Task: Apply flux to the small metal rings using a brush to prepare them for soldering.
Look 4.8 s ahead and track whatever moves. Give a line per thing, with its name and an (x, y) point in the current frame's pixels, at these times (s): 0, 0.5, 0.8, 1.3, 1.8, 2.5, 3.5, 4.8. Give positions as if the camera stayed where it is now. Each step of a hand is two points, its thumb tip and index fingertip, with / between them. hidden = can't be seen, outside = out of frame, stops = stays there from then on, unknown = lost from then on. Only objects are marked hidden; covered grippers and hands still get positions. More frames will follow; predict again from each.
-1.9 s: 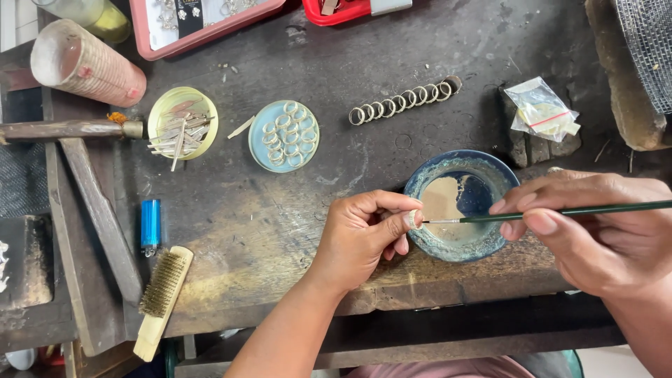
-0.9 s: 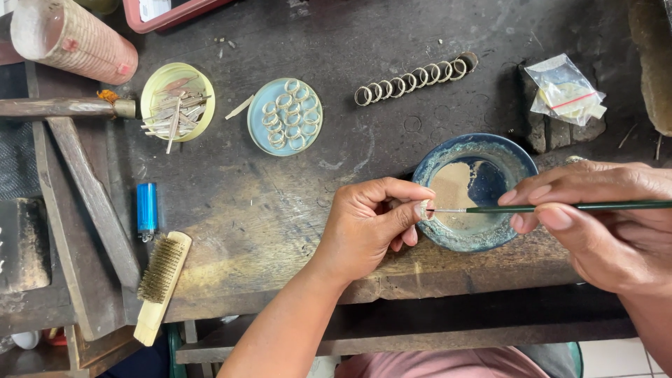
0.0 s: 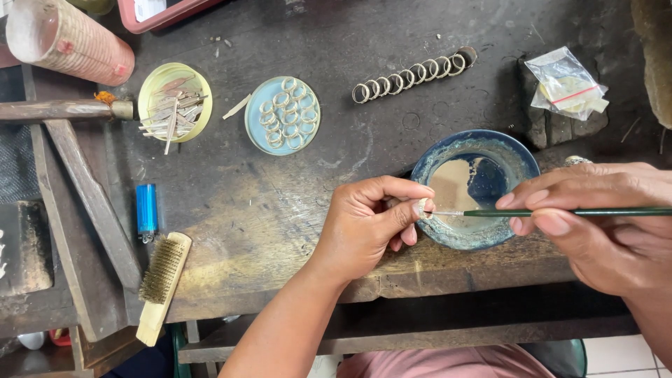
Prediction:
thin green paintbrush: (573, 212) (573, 213) (571, 216) (573, 215) (587, 210) (584, 213) (601, 204) hidden
small silver ring: (423, 208) (423, 208) (423, 209) (423, 209) (427, 208) (428, 209) (424, 207) (431, 195)
right hand: (545, 208)/(531, 199) (543, 210)/(532, 199) (543, 211)/(531, 201) (548, 210)/(535, 201) (561, 207)/(545, 197) (560, 209)/(542, 200) (593, 204)/(578, 187) (627, 232)/(617, 223)

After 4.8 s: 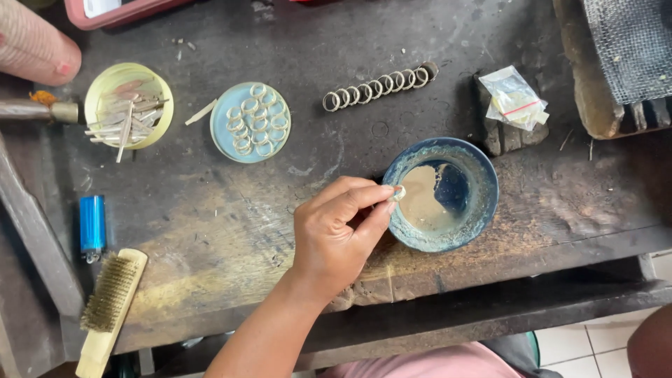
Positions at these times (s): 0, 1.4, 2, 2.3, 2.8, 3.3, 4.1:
thin green paintbrush: hidden (552, 115) (542, 143) (540, 207) (530, 209) (528, 212) (552, 118)
right hand: (560, 218)/(553, 212) (515, 115)/(511, 124) (527, 138)/(518, 146) (513, 203)/(506, 194) (497, 205)/(496, 196) (501, 205)/(496, 197) (512, 120)/(510, 128)

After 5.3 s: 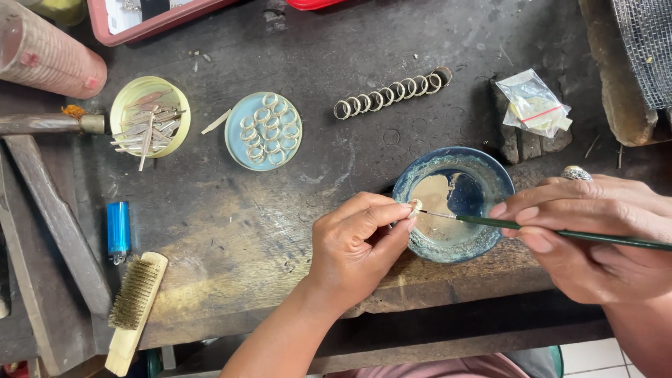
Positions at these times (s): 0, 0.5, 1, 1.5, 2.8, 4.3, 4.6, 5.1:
thin green paintbrush: (563, 233) (560, 233) (584, 210) (592, 118) (564, 231) (549, 251) stops
left hand: (413, 218)/(412, 210) (414, 218)/(414, 208) (413, 219)/(414, 211) (417, 222)/(417, 213) (414, 221)/(415, 210) (415, 227)/(415, 224) stops
right hand: (527, 222)/(523, 214) (519, 223)/(514, 215) (540, 201)/(526, 202) (525, 130)/(526, 142) (512, 219)/(512, 212) (513, 236)/(510, 226) stops

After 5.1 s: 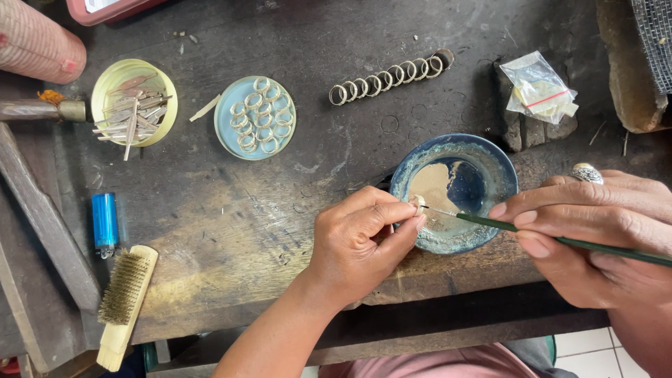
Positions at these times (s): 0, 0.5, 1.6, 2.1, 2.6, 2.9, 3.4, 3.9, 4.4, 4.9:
thin green paintbrush: (563, 239) (563, 241) (592, 117) (579, 135) (548, 223) (540, 222) (536, 222) (533, 220) (531, 222) (565, 170)
small silver ring: (418, 204) (419, 206) (416, 209) (410, 205) (404, 205) stops
left hand: (419, 215)/(419, 211) (419, 215)/(419, 211) (408, 211)/(412, 218) (405, 203)/(401, 219) (402, 199)/(394, 219) (401, 199)/(394, 219) (400, 199)/(393, 218) (399, 198)/(396, 215) (398, 196)/(395, 216) (399, 196)/(401, 211)
right hand: (525, 227)/(524, 219) (528, 229)/(523, 219) (540, 117)/(534, 133) (548, 129)/(543, 141) (505, 211)/(507, 204) (496, 210)/(496, 200) (496, 211)/(493, 202) (495, 210)/(493, 200) (495, 209)/(493, 203) (558, 160)/(536, 174)

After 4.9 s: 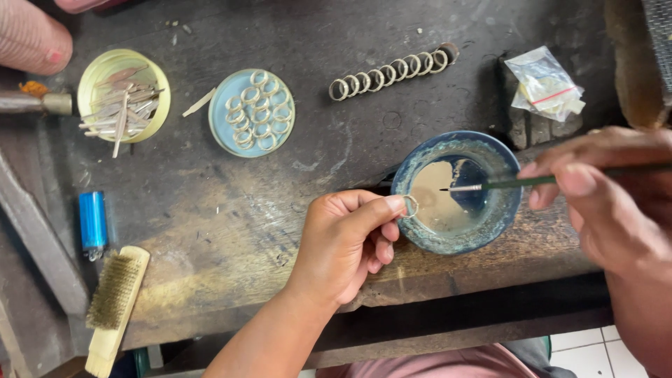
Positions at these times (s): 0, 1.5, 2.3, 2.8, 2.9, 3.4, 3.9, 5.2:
thin green paintbrush: (572, 176) (580, 150) (550, 226) (543, 227) (542, 228) (542, 228) (542, 227) (589, 146)
left hand: (401, 200)/(402, 216) (402, 210)/(418, 220) (398, 207)/(414, 220) (395, 208)/(412, 220) (395, 208)/(412, 220) (397, 210)/(414, 220) (397, 208)/(414, 220) (406, 214)/(411, 214)
right hand: (565, 166)/(541, 180) (559, 142)/(545, 151) (499, 216)/(500, 212) (497, 217)/(500, 208) (496, 218)/(500, 208) (498, 218)/(501, 208) (502, 217)/(502, 207) (535, 176)/(534, 179)

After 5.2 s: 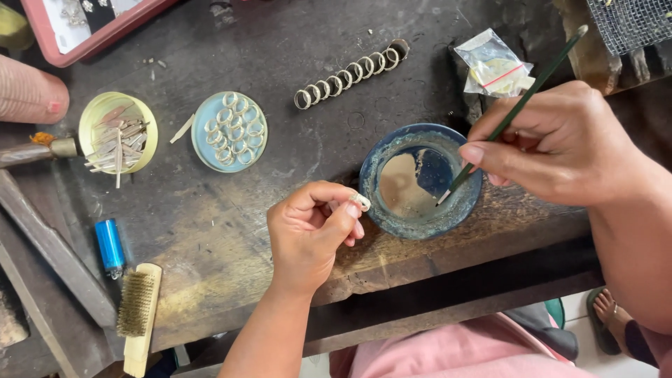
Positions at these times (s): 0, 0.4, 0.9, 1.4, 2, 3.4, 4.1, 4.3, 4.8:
thin green paintbrush: (511, 116) (585, 198) (525, 207) (445, 197) (445, 190) (564, 191) (592, 237) (512, 190) (516, 85)
small silver ring: (361, 202) (359, 190) (371, 201) (401, 214) (410, 217) (376, 200) stops
left hand: (355, 204)/(359, 203) (359, 207)/(354, 200) (375, 216)/(366, 212) (398, 227)/(387, 218) (387, 227)/(397, 219) (372, 206)/(372, 200) (372, 211)/(373, 208) (374, 213)/(371, 208) (374, 207)/(373, 198)
right hand: (464, 153)/(467, 155) (517, 188)/(499, 200) (523, 215)/(503, 191) (419, 217)/(407, 188) (413, 214)/(407, 187) (503, 202)/(502, 193) (458, 213)/(458, 205) (458, 200)/(460, 192) (485, 101)/(464, 119)

